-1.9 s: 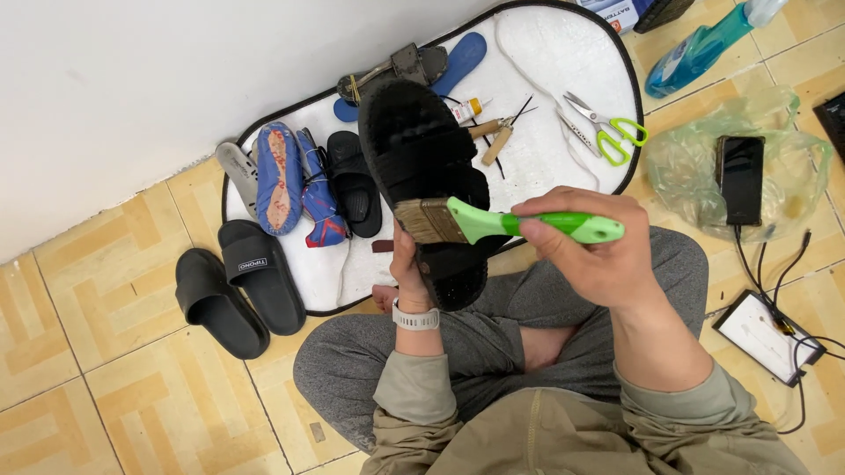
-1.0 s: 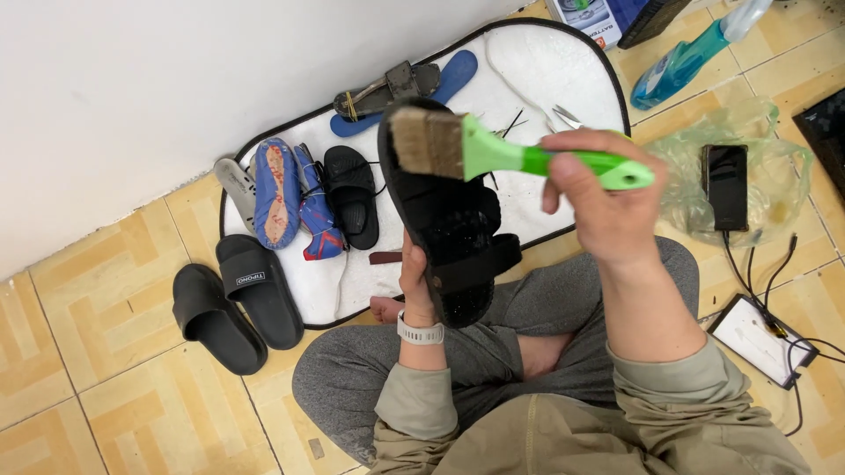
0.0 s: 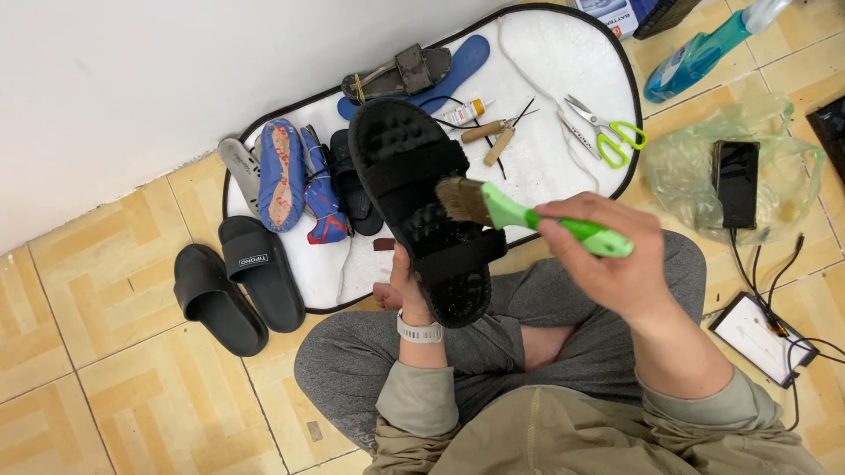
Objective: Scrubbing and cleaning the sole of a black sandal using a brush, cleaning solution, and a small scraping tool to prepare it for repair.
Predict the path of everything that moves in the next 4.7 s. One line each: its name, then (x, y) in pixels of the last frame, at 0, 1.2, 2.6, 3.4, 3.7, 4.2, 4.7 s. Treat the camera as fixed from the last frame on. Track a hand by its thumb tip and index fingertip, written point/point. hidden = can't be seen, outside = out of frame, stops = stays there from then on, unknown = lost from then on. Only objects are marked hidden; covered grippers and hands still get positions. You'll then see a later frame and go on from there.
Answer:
green-handled paintbrush: (526, 216) (552, 184) (474, 264) (553, 264) (552, 277) (617, 186) (604, 198)
left hand: (425, 253)/(426, 203) (401, 239)/(395, 197) (380, 233)/(404, 209) (382, 259)/(397, 207) (370, 275)/(419, 208) (372, 264)/(416, 206) (399, 241)/(415, 207)
right hand: (548, 219)/(538, 213) (584, 176)/(568, 173) (489, 310)/(481, 286) (586, 269)/(578, 245) (602, 287)/(589, 263) (652, 180)/(645, 172) (655, 192)/(641, 184)

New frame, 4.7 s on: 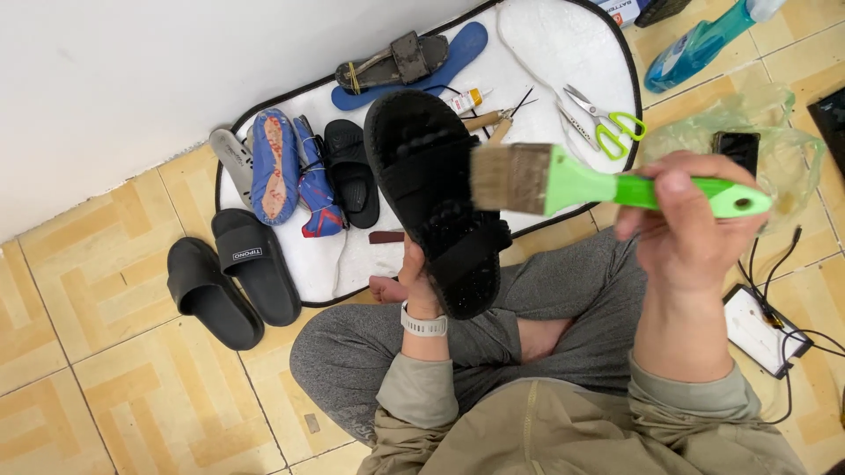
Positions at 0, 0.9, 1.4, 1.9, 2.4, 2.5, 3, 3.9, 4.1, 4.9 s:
black three-strap sandal: (437, 203) (394, 200) (355, 216) (365, 212) (373, 202) (372, 204) (378, 201) (425, 209) (436, 212) (407, 202)
green-handled paintbrush: (610, 187) (583, 138) (542, 167) (466, 290) (397, 241) (413, 265) (398, 246) (540, 205) (526, 225) (487, 307)
left hand: (399, 230)/(415, 196) (370, 248)/(383, 209) (351, 242)/(365, 205) (360, 243)/(372, 207) (371, 245)/(381, 206) (371, 245)/(381, 206) (378, 249)/(388, 209) (398, 258)/(409, 213) (407, 255)/(416, 210) (383, 237)/(406, 208)
right hand: (664, 181)/(649, 173) (579, 150)/(579, 144) (534, 182)/(531, 173) (486, 329)/(486, 312) (403, 282)/(400, 271) (417, 302)/(413, 285) (406, 284)/(395, 280) (563, 228)/(574, 207) (563, 236)/(558, 213) (507, 358)/(506, 344)

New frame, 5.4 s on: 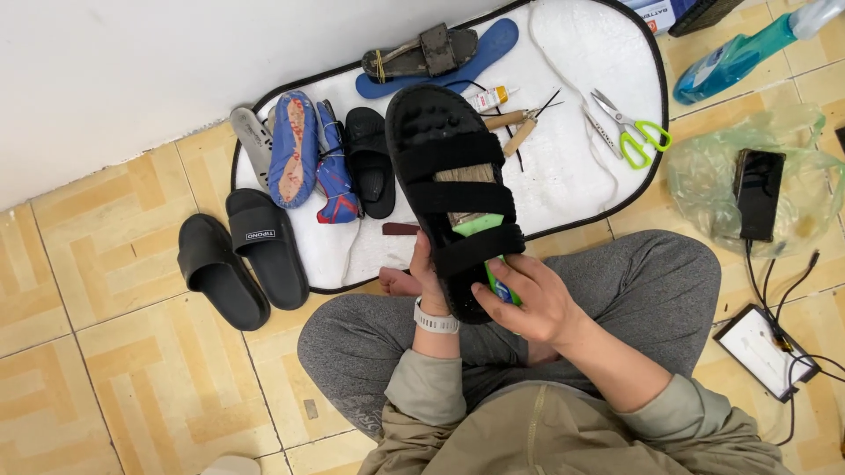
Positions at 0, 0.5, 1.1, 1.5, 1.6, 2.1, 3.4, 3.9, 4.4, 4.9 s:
black three-strap sandal: (454, 201) (435, 202) (428, 198) (423, 204) (422, 201) (425, 196) (307, 184) (326, 174) (394, 175) (393, 176)
green-handled paintbrush: (486, 237) (523, 334) (489, 281) (494, 315) (509, 341) (481, 292) (555, 158) stops
small reddish-brown scraping strip: (400, 228) (400, 228) (400, 228) (400, 228) (400, 228) (400, 228) (400, 228) (407, 201) (412, 190) (421, 180)
left hand: (407, 233)/(433, 211) (408, 227)/(432, 203) (403, 224)/(433, 200) (398, 232)/(418, 205) (393, 233)/(408, 209) (396, 226)/(417, 203) (292, 217)/(313, 193) (305, 212)/(325, 189) (367, 203)/(392, 180) (377, 213)/(394, 185)
right hand: (487, 286)/(470, 282) (553, 378)/(531, 373) (500, 313)/(488, 306) (511, 347)/(490, 354) (529, 371)/(508, 379) (494, 323)/(474, 321) (450, 242)/(432, 214) (428, 215)/(429, 210) (449, 217)/(453, 216) (445, 209)/(452, 218)

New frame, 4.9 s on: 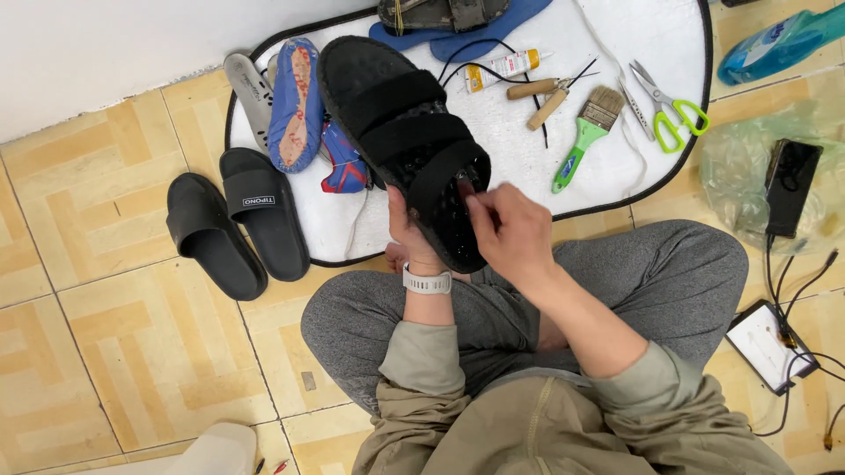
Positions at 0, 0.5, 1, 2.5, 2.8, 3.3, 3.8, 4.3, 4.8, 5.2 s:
black three-strap sandal: (408, 150) (412, 147) (433, 154) (449, 155) (443, 155) (436, 150) (426, 156) (434, 155) (425, 152) (420, 158)
small reddish-brown scraping strip: (467, 190) (496, 236) (505, 200) (545, 197) (542, 201) (540, 205) (524, 242) (525, 239) (525, 235) (506, 265)
left hand: (389, 193)/(408, 161) (393, 202)/(412, 169) (418, 196)/(413, 158) (428, 194)/(421, 157) (425, 197)/(416, 160) (419, 197)/(409, 160) (409, 196)/(413, 160) (414, 196)/(419, 160) (397, 204)/(418, 174) (392, 199)/(412, 169)
right hand: (472, 200)/(478, 211) (493, 231)/(495, 242) (495, 202)/(500, 211) (504, 201)/(505, 213) (504, 203)/(504, 214) (496, 209)/(501, 221) (491, 232)/(496, 243) (495, 193)/(501, 205) (489, 230)/(492, 242) (485, 264)/(489, 273)

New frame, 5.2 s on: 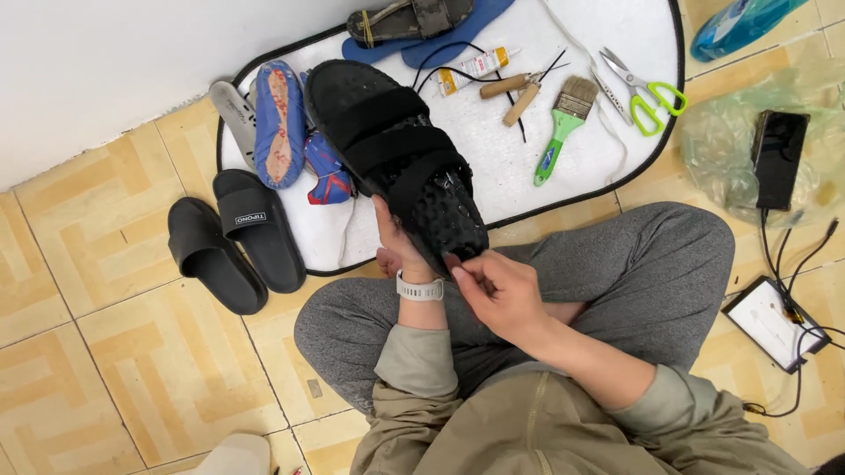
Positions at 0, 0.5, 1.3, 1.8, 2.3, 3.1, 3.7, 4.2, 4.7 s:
black three-strap sandal: (400, 165) (415, 158) (425, 155) (421, 158) (427, 154) (428, 154) (415, 157) (408, 159) (425, 153)
small reddish-brown scraping strip: (453, 261) (453, 227) (440, 225) (447, 236) (454, 250) (448, 238) (444, 229) (457, 254) (493, 221)
left hand: (376, 206)/(394, 176) (385, 201)/(405, 175) (396, 201)/(423, 176) (395, 199)/(419, 175) (398, 197)/(422, 173) (397, 197)/(419, 180) (389, 195)/(413, 195) (380, 199)/(400, 182) (391, 193)/(412, 169)
right hand: (458, 262)/(463, 272) (458, 231)/(458, 224) (446, 227)/(447, 235) (449, 235)/(449, 242) (445, 204)/(444, 215) (449, 192)/(460, 218) (448, 229)/(451, 238) (461, 254)/(466, 265) (500, 219)/(498, 225)

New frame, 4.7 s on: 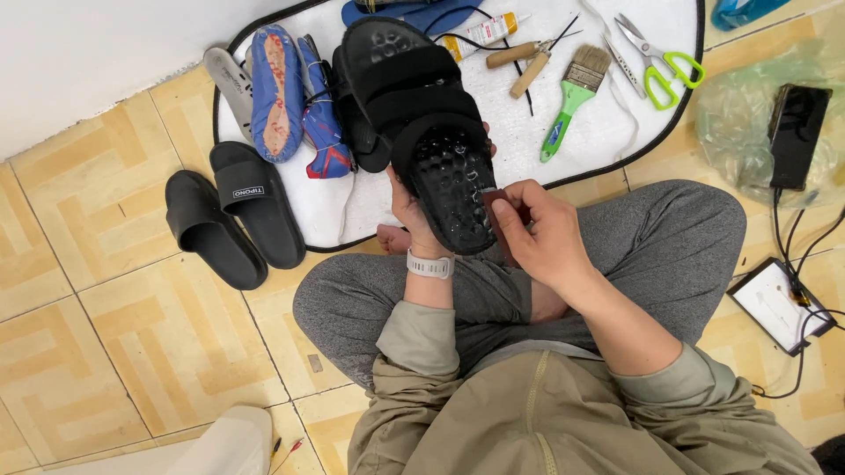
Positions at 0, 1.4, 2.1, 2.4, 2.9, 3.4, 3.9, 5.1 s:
black three-strap sandal: (424, 133) (429, 141) (437, 136) (439, 139) (445, 144) (455, 145) (461, 139) (389, 126)
small reddish-brown scraping strip: (492, 202) (463, 238) (463, 242) (465, 248) (484, 246) hidden hidden (509, 200)
left hand: (389, 175)/(411, 150) (404, 164)/(432, 139) (410, 159)/(436, 137) (413, 163)/(451, 137) (413, 166)/(436, 146) (410, 165)/(435, 142) (414, 170)/(439, 144) (378, 188)/(400, 156)
right hand: (500, 200)/(498, 206) (475, 226)/(468, 231) (484, 218)/(462, 222) (489, 218)/(456, 221) (498, 220)/(479, 235) (465, 221)/(457, 232) (476, 215)/(462, 223) (518, 210)/(513, 204)

